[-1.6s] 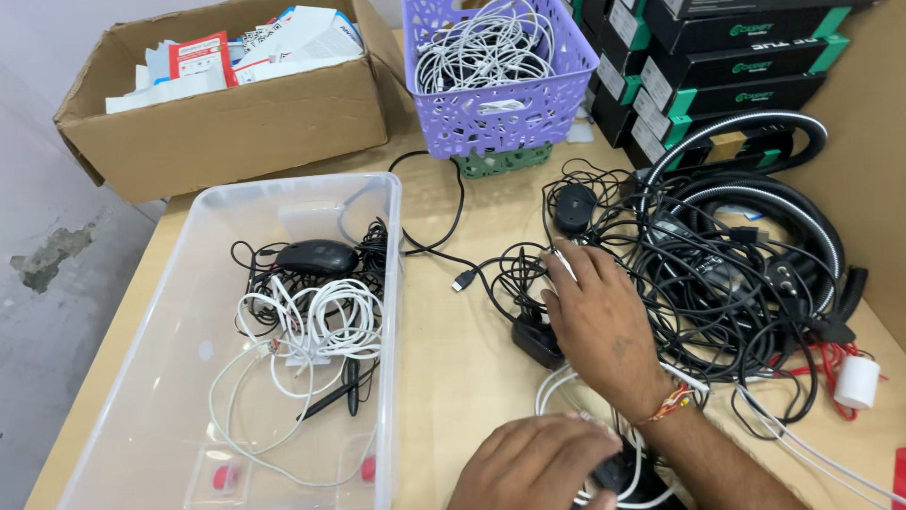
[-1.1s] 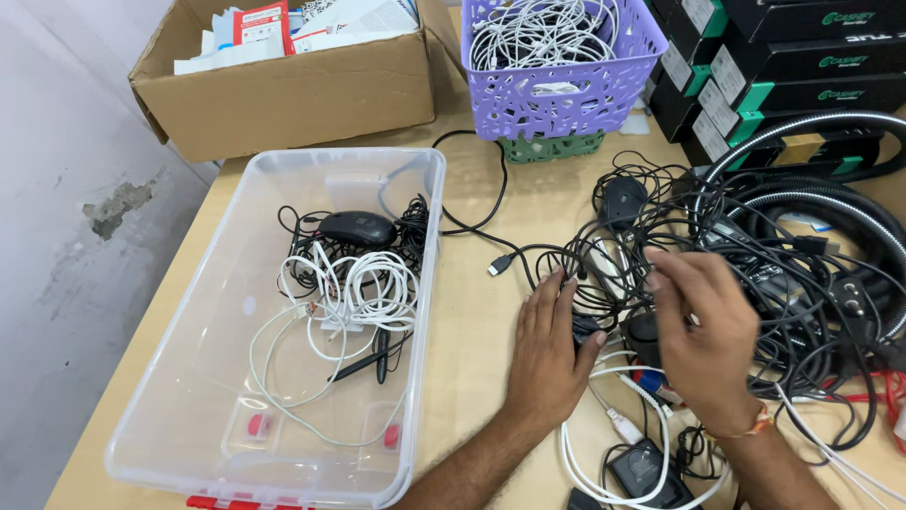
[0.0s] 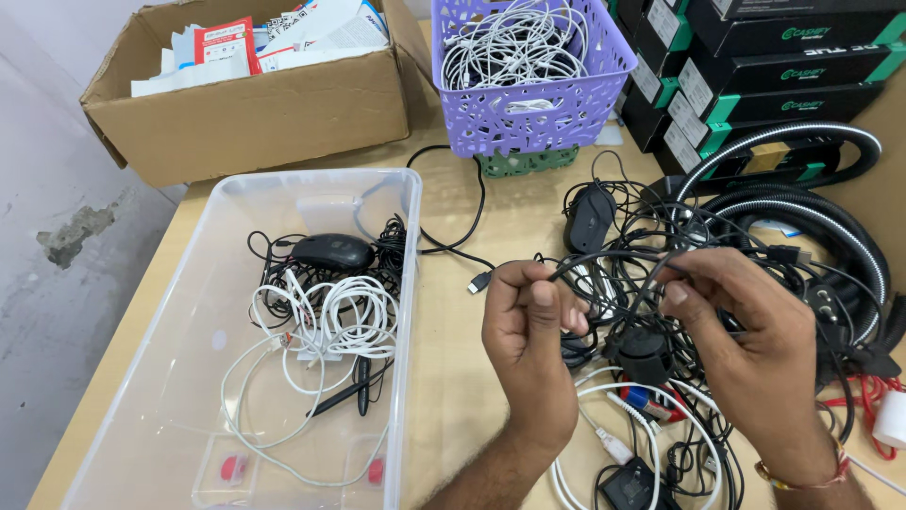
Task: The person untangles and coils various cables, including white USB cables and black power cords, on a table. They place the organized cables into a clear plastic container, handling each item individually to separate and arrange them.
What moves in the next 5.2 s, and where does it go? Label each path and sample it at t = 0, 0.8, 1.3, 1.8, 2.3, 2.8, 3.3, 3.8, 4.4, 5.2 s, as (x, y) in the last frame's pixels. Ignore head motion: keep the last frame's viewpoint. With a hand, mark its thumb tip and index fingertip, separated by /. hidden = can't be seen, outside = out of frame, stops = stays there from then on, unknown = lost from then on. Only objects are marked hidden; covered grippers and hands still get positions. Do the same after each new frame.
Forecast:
black USB cable: (609, 256) (657, 256) (666, 306) (527, 221) (579, 294) (494, 244) (578, 270) (601, 319) (537, 268) (587, 288)
left hand: (543, 280)/(557, 277) (560, 285)/(580, 272) (633, 316)/(635, 304) (497, 266)/(521, 251) (652, 324)/(642, 360) (460, 296)/(501, 296) (622, 291)/(629, 311) (545, 367)/(579, 402) (542, 262)/(566, 276) (545, 319)/(583, 365)
right hand: (675, 286)/(669, 267) (729, 261)/(726, 255) (698, 315)/(702, 295) (717, 252)/(727, 246) (671, 329)/(689, 292) (718, 261)/(714, 253) (637, 332)/(647, 310) (724, 291)/(729, 295) (607, 361)/(617, 351) (710, 293)/(712, 291)

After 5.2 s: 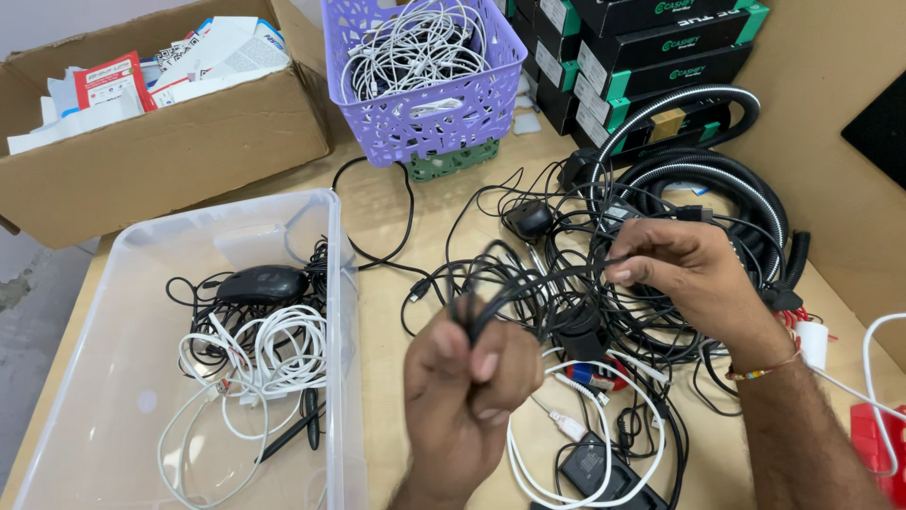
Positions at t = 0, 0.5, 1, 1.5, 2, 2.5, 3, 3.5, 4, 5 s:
black USB cable: (495, 290) (427, 272) (504, 293) (476, 294) (414, 288) (519, 295) (418, 275) (460, 276) (545, 312) (500, 292)
left hand: (437, 335)/(482, 373) (432, 286)/(460, 285) (562, 309)/(561, 349) (406, 353)/(459, 382) (452, 280)/(470, 275) (572, 318)/(566, 360) (333, 339)/(393, 354) (488, 265)/(504, 265) (588, 327)/(590, 371) (523, 271)/(544, 301)
right hand: (618, 273)/(620, 271) (557, 330)/(569, 316) (581, 315)/(594, 291) (632, 268)/(630, 265) (568, 315)/(577, 309) (595, 320)/(598, 302) (639, 253)/(629, 253) (539, 346)/(547, 332) (609, 301)/(621, 292) (548, 359)/(563, 337)

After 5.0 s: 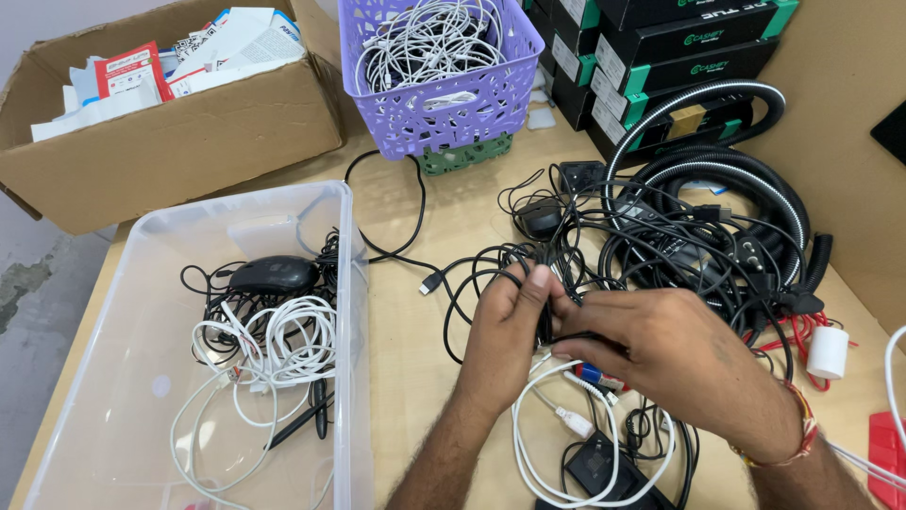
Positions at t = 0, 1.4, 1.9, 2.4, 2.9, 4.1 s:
black USB cable: (517, 283) (561, 322) (460, 389) (170, 331) (194, 314) (207, 328)
left hand: (541, 263)/(561, 294) (541, 294)/(537, 289) (445, 371)/(433, 337) (192, 278)/(181, 243) (197, 269)/(198, 266) (242, 319)/(216, 256)
right hand: (563, 352)/(579, 331) (581, 322)/(567, 260) (511, 320)/(481, 282) (220, 324)/(188, 267) (220, 360)/(202, 285) (217, 364)/(217, 334)

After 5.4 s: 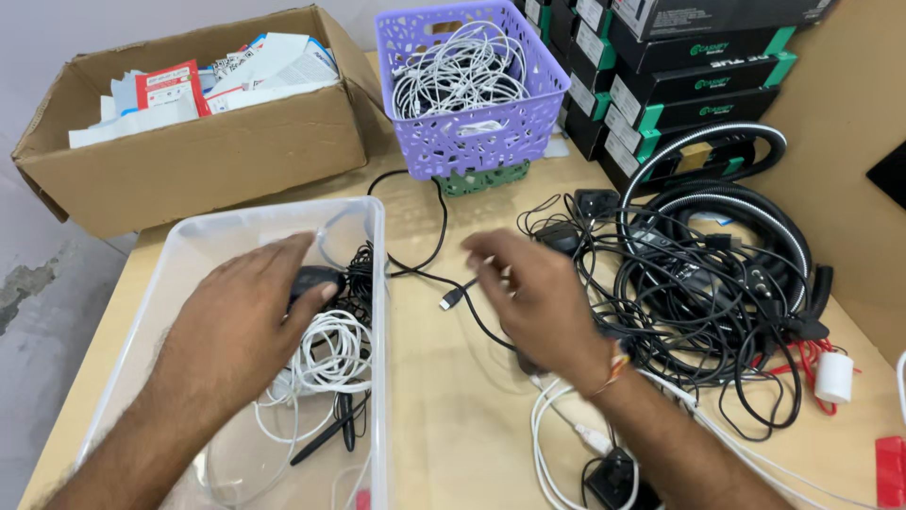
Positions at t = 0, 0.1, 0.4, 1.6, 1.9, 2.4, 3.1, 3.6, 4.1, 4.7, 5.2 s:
black power adapter with cord: (531, 361) (531, 361) (531, 361) (519, 317) (497, 314) (525, 249) (440, 243) (586, 304) (565, 307) (468, 247) (564, 289)
left hand: (324, 301)/(298, 244) (390, 342)/(369, 265) (577, 451)/(572, 405) (540, 331)/(517, 291) (518, 323)/(478, 287) (562, 292)/(508, 225) (463, 245)/(443, 225) (570, 277)/(583, 273) (533, 278)/(596, 264) (473, 251)/(454, 215) (587, 284)/(587, 257)
right hand: (475, 265)/(472, 248) (558, 232)/(556, 215) (558, 326)/(557, 310) (604, 272)/(610, 235) (607, 273)/(598, 247) (546, 306)/(535, 320) (662, 270)/(672, 257) (609, 282)/(614, 265) (644, 260)/(638, 257) (595, 337)/(587, 323) (602, 289)/(611, 272)

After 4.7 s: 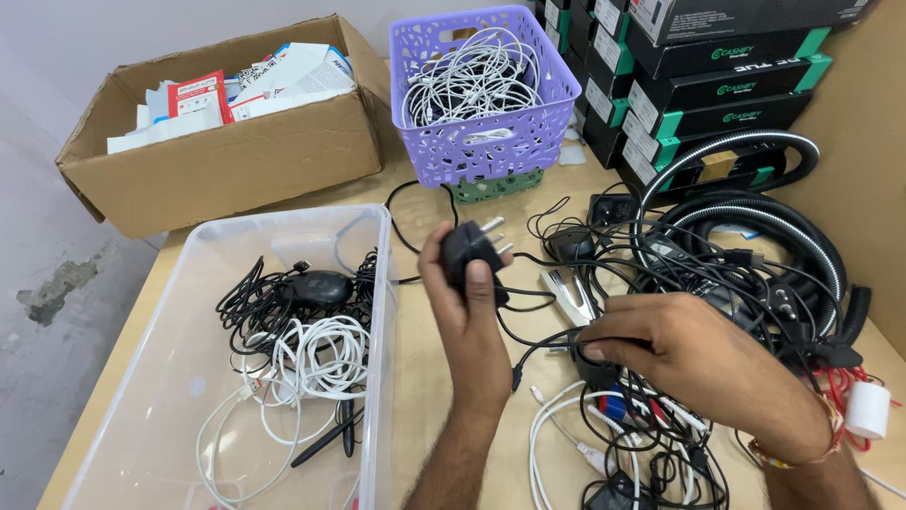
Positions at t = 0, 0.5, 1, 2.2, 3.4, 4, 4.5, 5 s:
black power adapter with cord: (471, 258) (568, 302) (518, 301) (564, 299) (514, 277) (558, 304) (545, 298) (544, 301)
left hand: (470, 263)/(455, 227) (585, 298)/(588, 270) (482, 267)/(525, 254) (590, 309)/(577, 259) (533, 276)/(507, 233) (593, 327)/(574, 269) (551, 293)/(557, 259) (535, 301)/(550, 251)
right hand: (594, 351)/(588, 336) (601, 303)/(611, 286) (662, 270)/(660, 254) (602, 314)/(598, 293) (592, 347)/(570, 325) (631, 320)/(639, 296) (685, 237)/(686, 222) (599, 315)/(585, 296)

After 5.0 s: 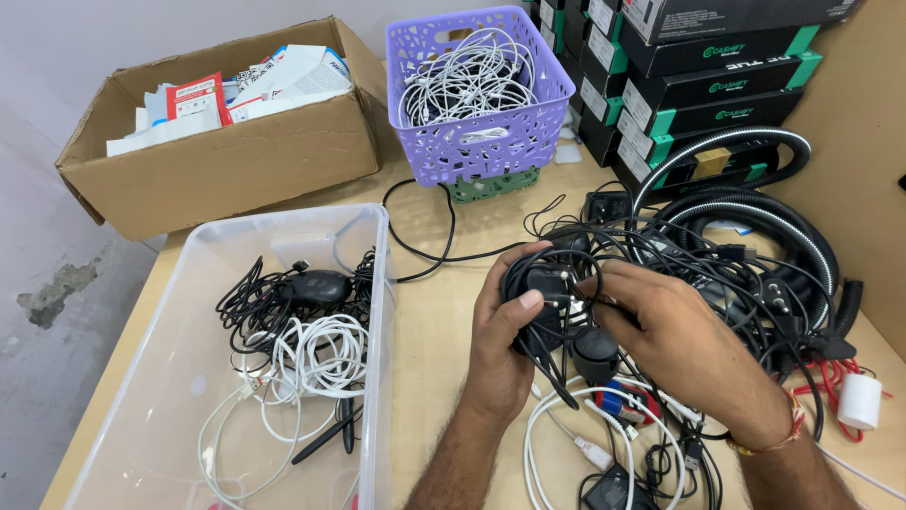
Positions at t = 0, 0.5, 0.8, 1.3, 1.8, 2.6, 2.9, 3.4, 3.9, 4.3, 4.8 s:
black power adapter with cord: (542, 297) (454, 286) (477, 276) (586, 316) (530, 309) (546, 286) (586, 314) (541, 303) (484, 281) (505, 299) (494, 299)
left hand: (533, 296)/(547, 247) (445, 273)/(428, 250) (500, 263)/(471, 243) (629, 345)/(604, 277) (511, 298)/(529, 254) (568, 295)/(543, 246) (625, 362)/(602, 272) (543, 312)/(537, 240) (509, 283)/(482, 247) (516, 311)/(498, 261) (530, 324)/(554, 275)
right hand: (597, 311)/(582, 292) (599, 344)/(588, 311) (626, 347)/(607, 332) (613, 304)/(616, 287) (622, 278)/(611, 277) (591, 326)/(604, 305) (616, 308)/(624, 291) (624, 271)/(619, 260) (650, 265)/(629, 240) (589, 354)/(565, 341) (639, 253)/(641, 234)

